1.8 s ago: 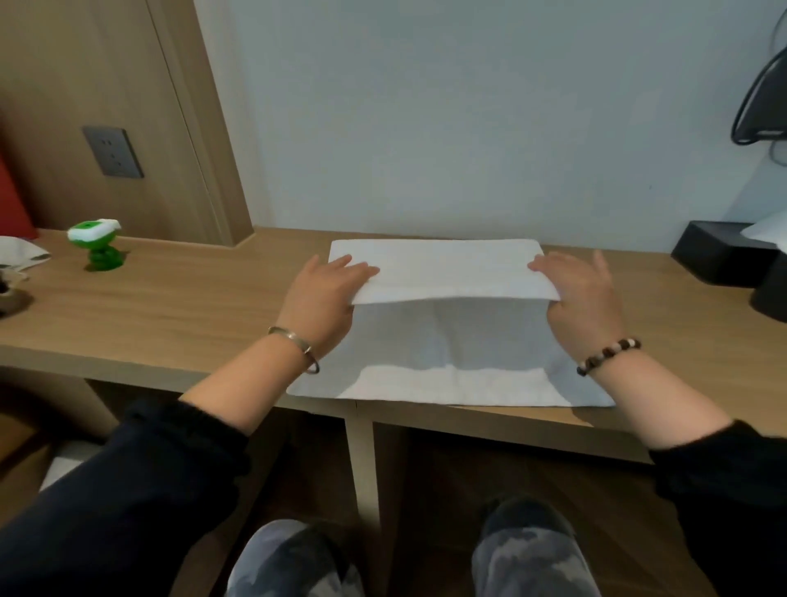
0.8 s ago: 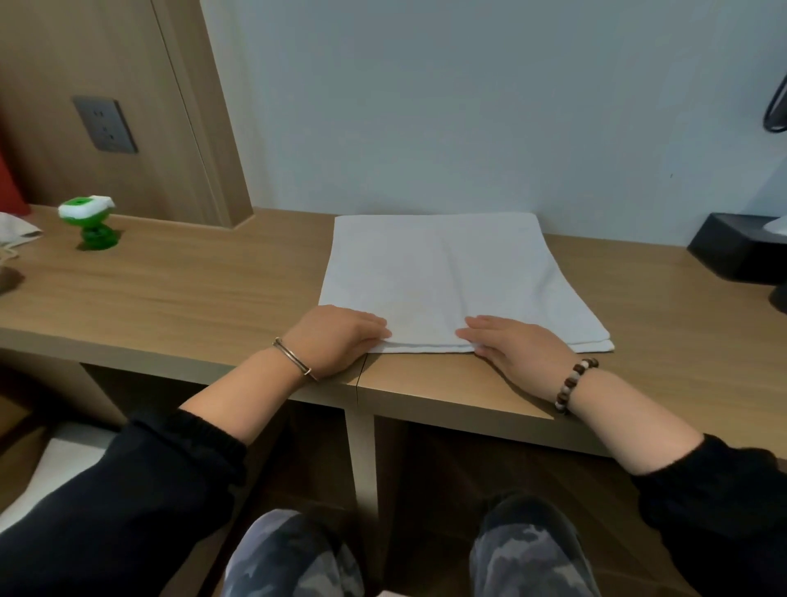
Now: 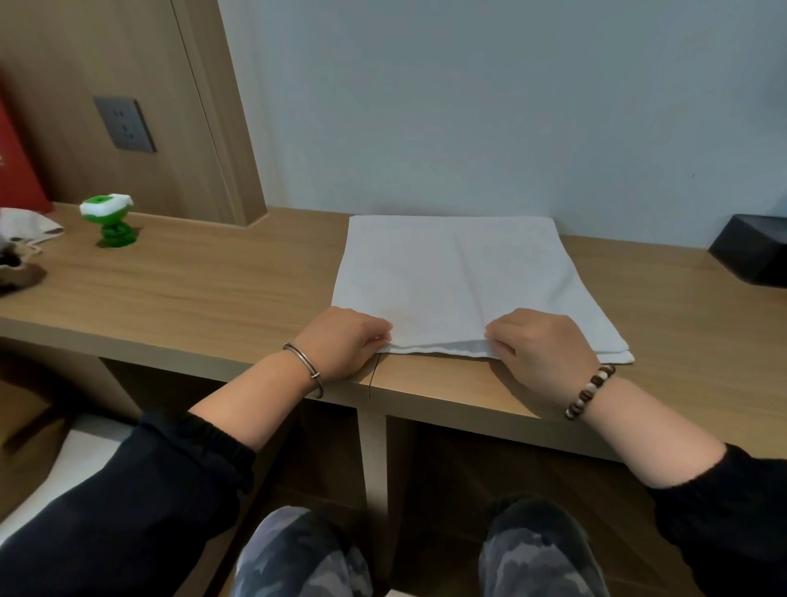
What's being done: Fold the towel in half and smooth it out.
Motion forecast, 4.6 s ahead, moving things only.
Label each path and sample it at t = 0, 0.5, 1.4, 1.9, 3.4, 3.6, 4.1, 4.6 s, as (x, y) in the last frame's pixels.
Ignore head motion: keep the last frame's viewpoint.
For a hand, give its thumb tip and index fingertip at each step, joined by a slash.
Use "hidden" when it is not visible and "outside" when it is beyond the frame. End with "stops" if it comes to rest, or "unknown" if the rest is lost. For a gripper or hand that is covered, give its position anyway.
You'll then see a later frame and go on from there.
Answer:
left hand: (385, 331)/(385, 329) (372, 331)/(368, 338) (382, 338)/(375, 344) (393, 342)/(372, 349) (462, 322)/(466, 296) (485, 343)/(490, 335) (486, 348)/(484, 353) (495, 351)/(478, 363)
right hand: (500, 334)/(501, 347) (477, 345)/(486, 355) (422, 347)/(425, 347) (434, 345)/(424, 355) (521, 360)/(516, 367) (522, 362)/(516, 367) (523, 358)/(513, 363) (523, 355)/(517, 361)

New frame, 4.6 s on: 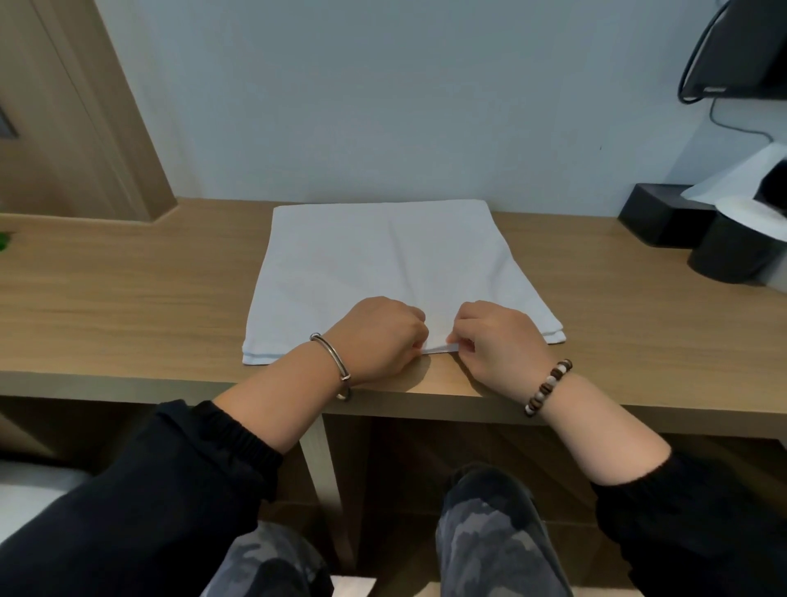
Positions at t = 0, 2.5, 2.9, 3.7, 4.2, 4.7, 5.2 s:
left hand: (426, 334)/(412, 347) (463, 319)/(465, 289) (462, 319)/(466, 289) (462, 319)/(465, 289) (462, 320)/(465, 290) (478, 343)/(474, 322) (448, 332)/(438, 346)
right hand: (454, 335)/(450, 341) (544, 326)/(552, 336) (541, 330)/(556, 338) (544, 328)/(558, 338) (554, 329)/(564, 335) stops

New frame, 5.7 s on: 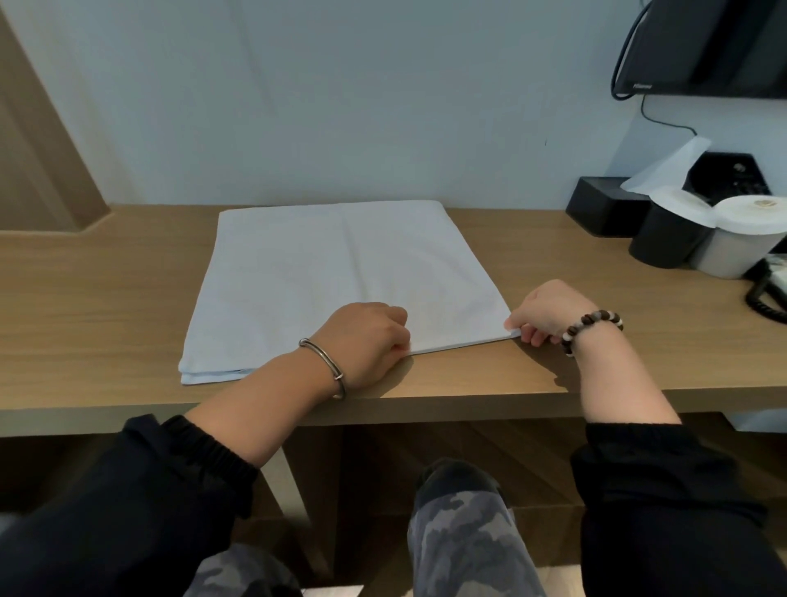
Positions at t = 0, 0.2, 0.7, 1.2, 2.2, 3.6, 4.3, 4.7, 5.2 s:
white towel: (342, 281) (342, 281) (339, 283) (348, 283) (347, 284) (347, 288) (351, 294) (350, 298) (356, 313)
left hand: (411, 337)/(402, 348) (403, 338)/(409, 346) (381, 348)/(377, 339) (329, 355)/(331, 346) (219, 369)/(215, 376) (217, 377)/(194, 399) (327, 306)/(311, 272) (328, 312)/(307, 280) (302, 242)/(293, 223)
right hand: (507, 323)/(514, 331) (506, 322)/(514, 331) (497, 302)/(506, 291) (374, 298)/(383, 277) (376, 298)/(386, 274) (357, 353)/(351, 319) (355, 264)/(351, 258) (418, 264)/(426, 247) (355, 236)/(355, 215)

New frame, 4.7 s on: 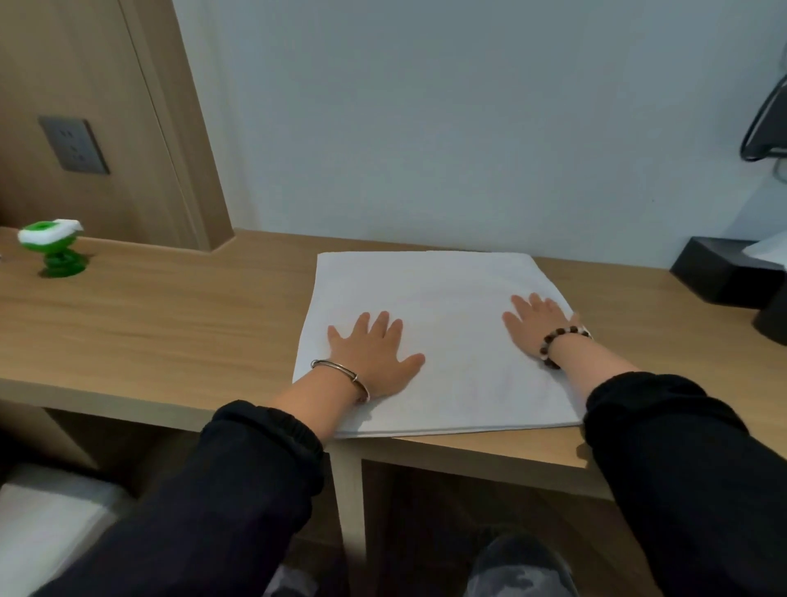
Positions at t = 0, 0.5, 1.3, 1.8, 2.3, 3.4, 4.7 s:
white towel: (437, 338) (439, 353) (437, 360) (442, 354) (440, 351) (455, 353) (454, 361)
left hand: (419, 352)/(398, 317) (397, 280)/(388, 261) (398, 291)/(385, 270) (385, 274)/(377, 257) (390, 296)/(397, 288) (401, 321)/(391, 297) (403, 273)/(386, 259)
right hand: (508, 314)/(515, 296) (446, 279)/(447, 259) (433, 278)/(439, 263) (439, 278)/(439, 261) (442, 290)/(450, 284) (500, 321)/(511, 301) (502, 278)/(511, 264)

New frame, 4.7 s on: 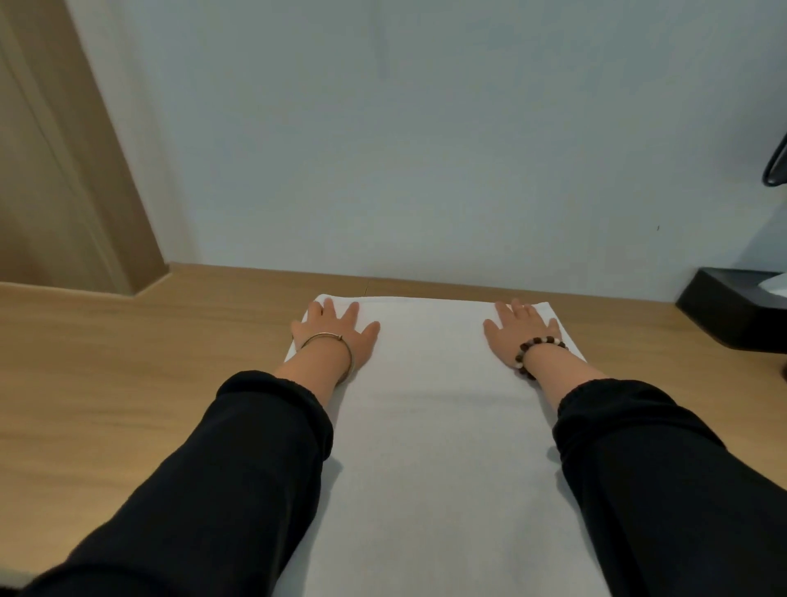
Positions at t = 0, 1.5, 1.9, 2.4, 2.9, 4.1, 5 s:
white towel: (437, 425) (437, 381) (443, 330) (440, 373) (435, 372) (443, 376) (449, 379)
left hand: (372, 320)/(352, 300) (315, 234)/(320, 247) (291, 237)/(296, 233) (280, 374)/(276, 384) (281, 409)/(291, 389) (296, 398)/(297, 393) (327, 416)/(324, 402)
right hand: (489, 320)/(499, 301) (546, 240)/(544, 251) (601, 227)/(592, 229) (597, 380)/(585, 374) (587, 379)/(577, 379) (594, 400)/(585, 403) (464, 415)/(463, 406)

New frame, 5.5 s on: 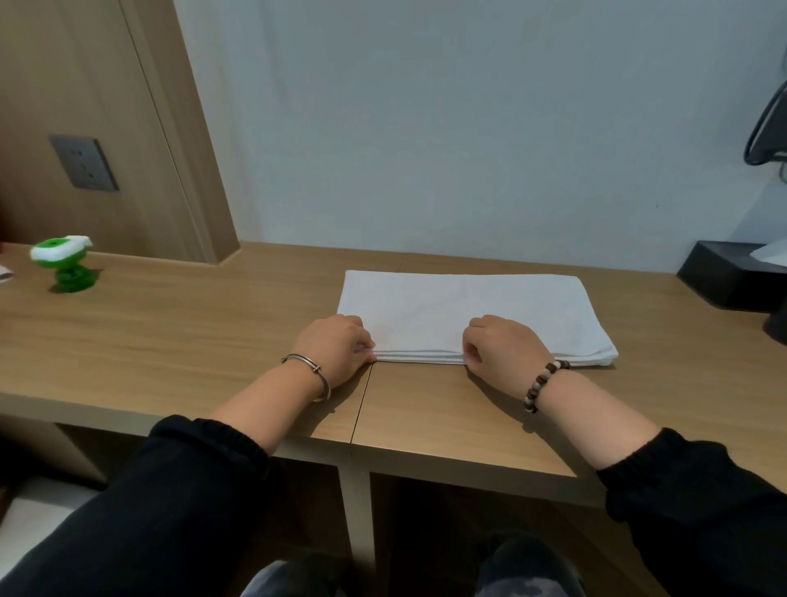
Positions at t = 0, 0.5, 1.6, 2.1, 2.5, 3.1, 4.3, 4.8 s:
white towel: (470, 318) (472, 319) (470, 319) (469, 319) (470, 318) (468, 318) (435, 327) (433, 328)
left hand: (379, 343)/(375, 337) (378, 342)/(374, 337) (420, 333)/(423, 314) (416, 331)/(423, 312) (434, 350)/(434, 341) (433, 339)/(432, 346) (459, 330)/(454, 311) (464, 335)/(457, 308)
right hand: (466, 339)/(467, 349) (465, 344)/(467, 355) (459, 340)/(460, 352) (467, 359)/(465, 358) (460, 346)/(459, 351) (495, 369)/(493, 368) (494, 351)/(489, 352) (509, 357)/(513, 361)

